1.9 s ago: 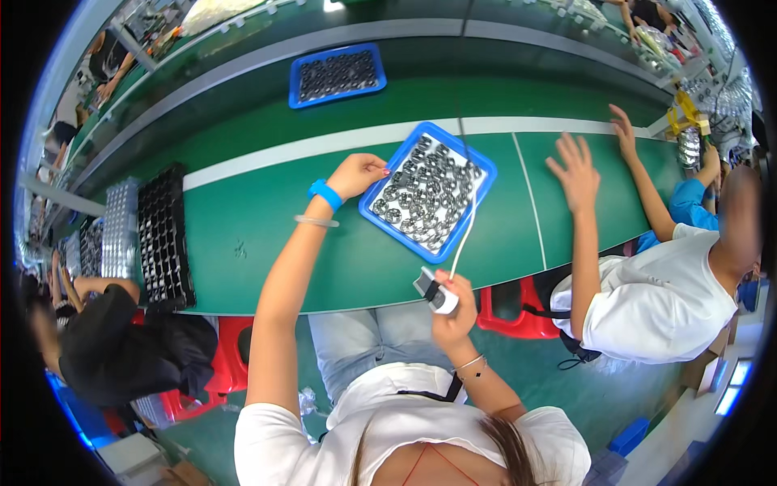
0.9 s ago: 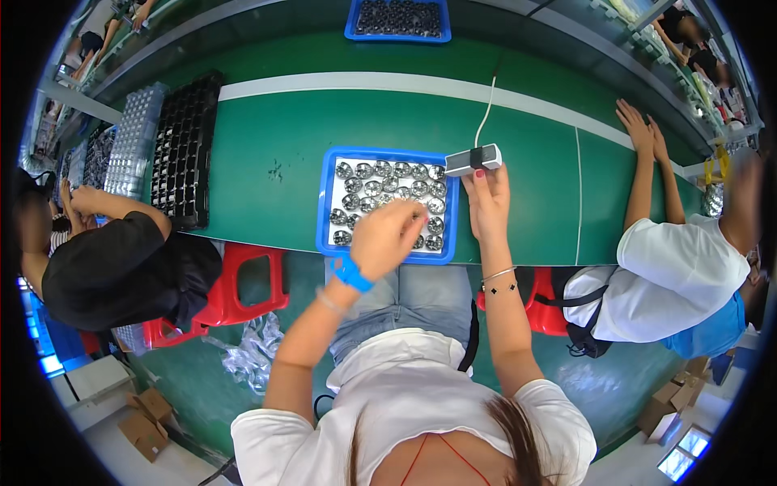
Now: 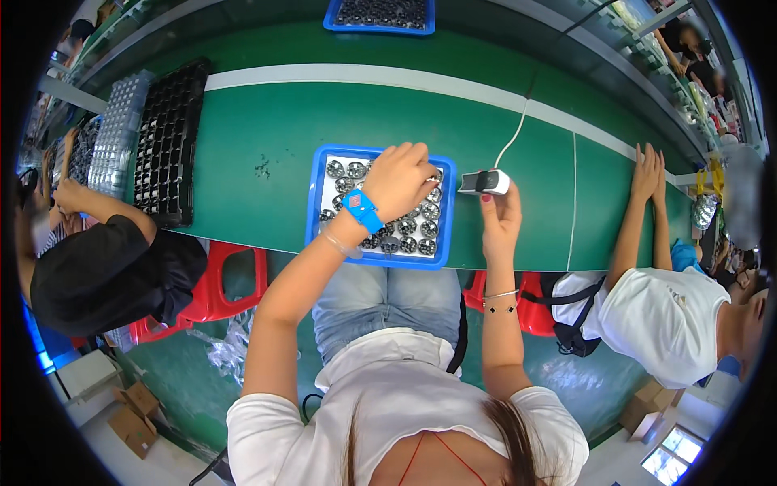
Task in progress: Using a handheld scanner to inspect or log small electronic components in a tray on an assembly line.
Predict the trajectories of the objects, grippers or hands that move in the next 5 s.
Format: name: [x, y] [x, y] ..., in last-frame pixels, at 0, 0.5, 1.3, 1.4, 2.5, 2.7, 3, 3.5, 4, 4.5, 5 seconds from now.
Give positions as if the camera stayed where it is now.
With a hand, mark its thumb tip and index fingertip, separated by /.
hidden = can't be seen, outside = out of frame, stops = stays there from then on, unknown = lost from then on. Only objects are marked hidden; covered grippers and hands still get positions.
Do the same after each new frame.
white corded handheld scanner: [484, 182] [460, 197] [461, 218] [458, 218] [488, 231] [476, 246] [446, 258] [474, 248] [448, 249] [445, 238] [469, 222]
left hand: [435, 185]/[430, 181] [436, 204]/[432, 198] [431, 225]/[429, 217] [434, 225]/[432, 218] [425, 241]/[426, 234] [425, 252]/[426, 240] [423, 261]/[420, 255] [405, 255]/[408, 246] [398, 256]/[402, 251] [410, 240]/[408, 236] [408, 235]/[407, 228]
right hand: [487, 193]/[496, 173] [462, 208]/[468, 186] [460, 229]/[468, 207] [457, 229]/[464, 208] [484, 244]/[494, 222] [474, 256]/[483, 233] [449, 268]/[453, 245] [473, 260]/[481, 237] [450, 260]/[459, 237] [446, 247]/[451, 225] [471, 234]/[480, 210]

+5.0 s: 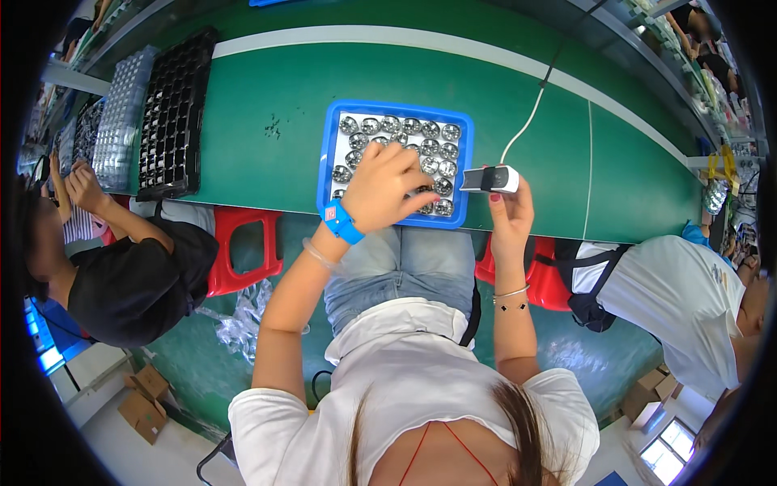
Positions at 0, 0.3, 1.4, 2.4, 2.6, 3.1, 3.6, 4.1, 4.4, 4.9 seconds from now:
white corded handheld scanner: [490, 180] [484, 176] [474, 151] [456, 139] [472, 133] [453, 126] [485, 131] [443, 156] [481, 146] [453, 182]
left hand: [428, 192]/[427, 185] [424, 168]/[426, 162] [433, 155]/[430, 150] [433, 145]/[433, 138] [431, 141]/[428, 135] [411, 137]/[411, 130] [416, 144]/[413, 134] [417, 165]/[416, 158] [415, 161]/[412, 155] [417, 182]/[414, 173]
right hand: [493, 191]/[502, 167] [484, 189]/[494, 164] [474, 164]/[483, 140] [460, 152]/[466, 129] [475, 144]/[484, 122] [454, 141]/[460, 118] [488, 144]/[500, 119] [448, 170]/[450, 146] [478, 159]/[488, 137] [455, 193]/[461, 169]

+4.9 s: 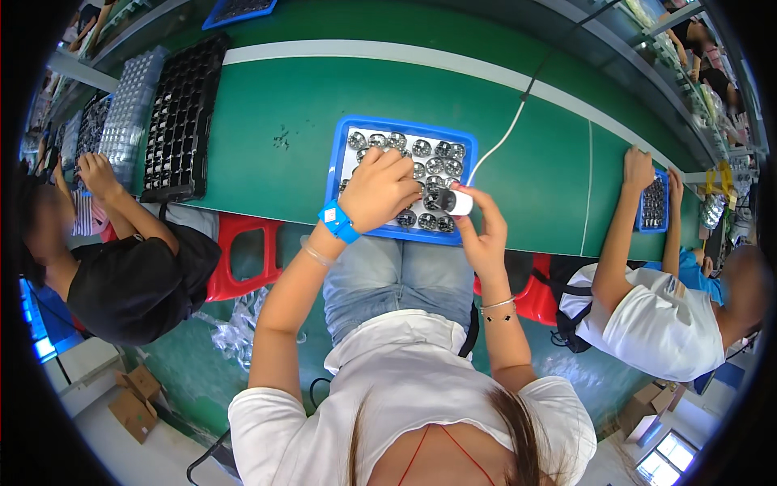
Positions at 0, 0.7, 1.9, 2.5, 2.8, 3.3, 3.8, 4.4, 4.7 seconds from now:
white corded handheld scanner: [453, 202] [475, 203] [472, 202] [443, 222] [470, 211] [422, 226] [454, 202] [435, 198] [460, 191]
left hand: [418, 200]/[416, 192] [417, 195]/[412, 188] [406, 208]/[406, 200] [407, 230]/[409, 224] [407, 230]/[408, 221] [391, 229]/[392, 223] [389, 211]/[388, 203] [393, 213]/[392, 208] [387, 200]/[384, 199]
right hand: [455, 212]/[461, 189] [474, 214]/[483, 192] [473, 214]/[482, 191] [445, 233]/[454, 210] [469, 224]/[481, 199] [427, 235]/[427, 212] [453, 213]/[462, 185] [435, 210]/[437, 185] [460, 204]/[466, 177]

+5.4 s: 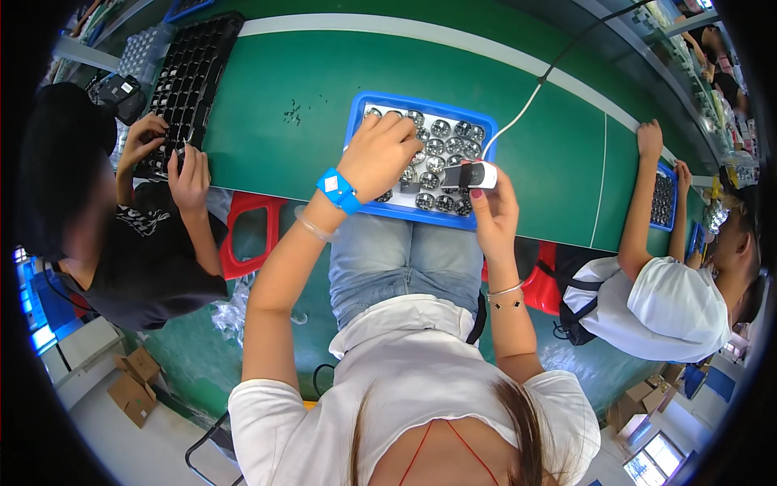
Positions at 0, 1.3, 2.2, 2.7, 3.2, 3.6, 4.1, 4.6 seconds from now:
white corded handheld scanner: [471, 176] [487, 152] [477, 146] [470, 137] [479, 145] [476, 143] [477, 143] [477, 133]
left hand: [410, 156]/[419, 149] [417, 148]/[421, 140] [411, 131]/[421, 123] [396, 147]/[411, 136] [418, 145]/[423, 135] [415, 138]/[420, 129] [427, 154]/[433, 145] [412, 129]/[412, 122]
right hand: [471, 189]/[476, 163] [489, 164]/[498, 139] [477, 161]/[484, 136] [474, 151]/[479, 122] [483, 155]/[489, 127] [478, 155]/[482, 130] [483, 156]/[489, 131] [477, 145]/[483, 120]

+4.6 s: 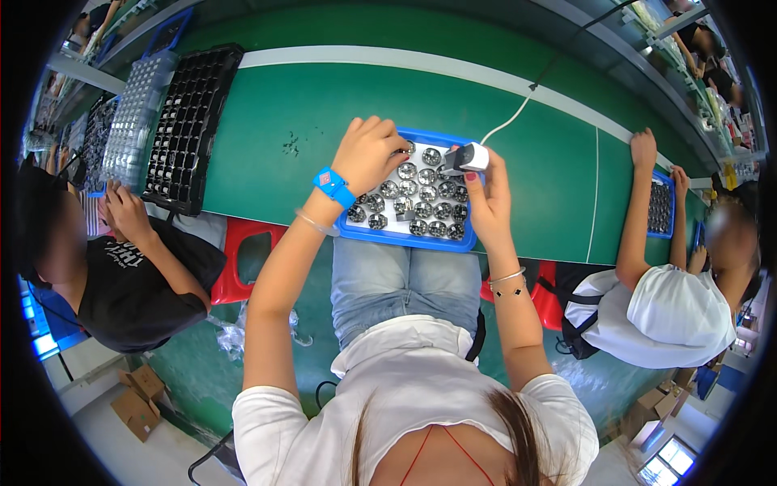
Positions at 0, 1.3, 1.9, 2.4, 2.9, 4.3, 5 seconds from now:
white corded handheld scanner: [467, 159] [426, 144] [448, 153] [426, 161] [444, 171] [437, 181] [454, 182]
left hand: [405, 156]/[405, 150] [395, 154]/[397, 148] [394, 165]/[391, 159] [394, 176]/[395, 169] [380, 189]/[375, 179] [386, 198]/[386, 195] [385, 195]/[385, 186]
right hand: [467, 171]/[472, 146] [428, 160]/[430, 132] [444, 167]/[450, 140] [429, 175]/[431, 148] [439, 185]/[447, 158] [436, 197]/[440, 170] [451, 195]/[460, 169]

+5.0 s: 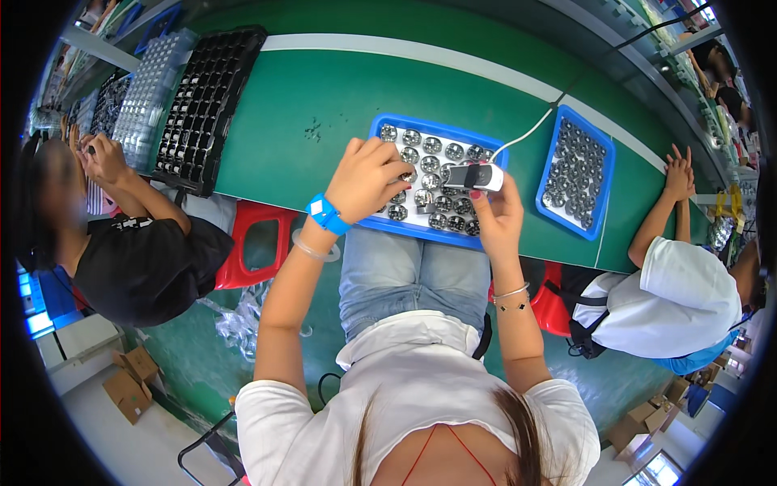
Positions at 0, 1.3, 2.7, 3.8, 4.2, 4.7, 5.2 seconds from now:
white corded handheld scanner: [475, 177] [445, 216] [447, 187] [427, 150] [442, 141] [434, 135] [441, 135]
small round metal component: [387, 132] [387, 132] [387, 132] [387, 132] [387, 132] [392, 140] [406, 136]
left hand: [404, 185]/[406, 176] [400, 228]/[400, 215] [379, 206]/[377, 196] [394, 160]/[391, 156] [392, 161]/[393, 155] [385, 140]/[389, 137] [393, 148]/[395, 141]
right hand: [471, 190]/[482, 165] [444, 231]/[447, 204] [442, 203]/[453, 174] [428, 167]/[431, 140] [438, 157]/[444, 132] [435, 151]/[441, 127] [449, 150]/[457, 126]

